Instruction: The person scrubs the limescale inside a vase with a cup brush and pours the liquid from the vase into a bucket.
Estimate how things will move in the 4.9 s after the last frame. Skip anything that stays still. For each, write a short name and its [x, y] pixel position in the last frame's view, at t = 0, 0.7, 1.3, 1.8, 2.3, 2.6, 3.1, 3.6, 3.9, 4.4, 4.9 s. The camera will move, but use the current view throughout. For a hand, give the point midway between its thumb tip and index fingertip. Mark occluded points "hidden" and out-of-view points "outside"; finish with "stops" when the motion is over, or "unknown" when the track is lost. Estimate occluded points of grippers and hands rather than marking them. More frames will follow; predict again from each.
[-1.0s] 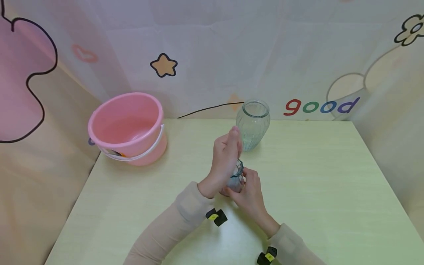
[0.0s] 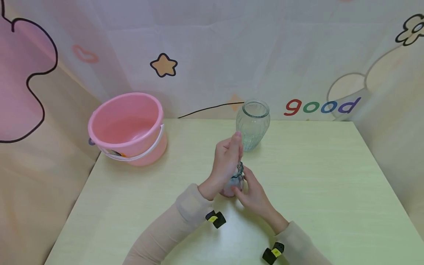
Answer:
left hand: [238, 145] [241, 145] [239, 141] [239, 148] [241, 150] [240, 143] [242, 146] [245, 152] [243, 149] [242, 140] [240, 144]

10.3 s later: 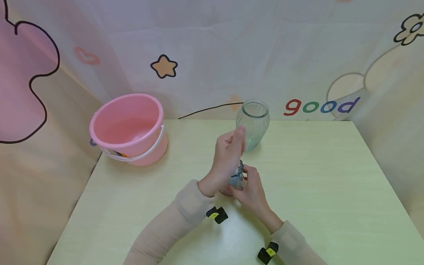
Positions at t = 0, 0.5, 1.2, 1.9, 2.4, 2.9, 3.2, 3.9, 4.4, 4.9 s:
cup brush with blue handle and white sponge head: hidden hidden hidden [236, 159] [236, 156] [235, 153] [234, 151] [234, 148] [234, 145] [234, 144]
left hand: [240, 140] [240, 140] [241, 145] [240, 138] [241, 135] [243, 134] [243, 132] [242, 128] [242, 125] [242, 123]

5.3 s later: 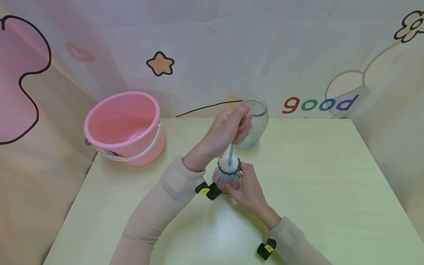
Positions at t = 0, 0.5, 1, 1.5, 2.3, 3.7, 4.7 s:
cup brush with blue handle and white sponge head: [233, 143] [233, 141] [234, 139] [233, 136] [227, 128] [197, 135] [194, 141]
left hand: [242, 121] [242, 119] [243, 116] [242, 110] [235, 108] [194, 122] [189, 132]

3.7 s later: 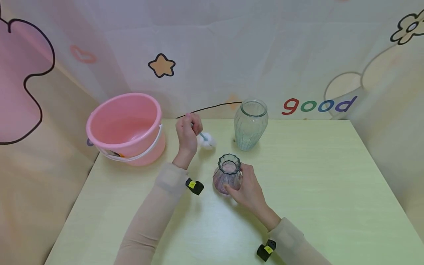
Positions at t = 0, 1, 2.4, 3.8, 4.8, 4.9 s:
cup brush with blue handle and white sponge head: [198, 135] [195, 141] [192, 171] stops
left hand: [195, 123] [190, 132] [178, 182] [217, 174] [229, 175] [229, 175]

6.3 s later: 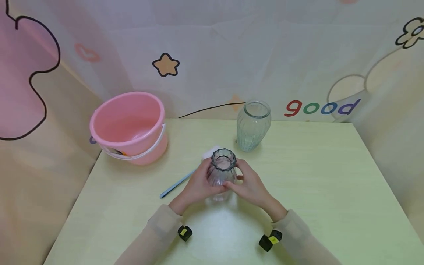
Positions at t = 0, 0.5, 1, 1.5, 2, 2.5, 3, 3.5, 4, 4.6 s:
small purple ribbed glass vase: [222, 169] [214, 169] [199, 166] [182, 160] [165, 155] [155, 153] [123, 143] [107, 133] [99, 120] [104, 116]
left hand: [225, 170] [217, 171] [203, 168] [188, 163] [171, 158] [163, 155] [134, 148] [113, 139] [103, 127] [105, 120]
right hand: [226, 169] [218, 169] [205, 165] [190, 161] [174, 157] [171, 155] [178, 161] [185, 165] [190, 169] [197, 168]

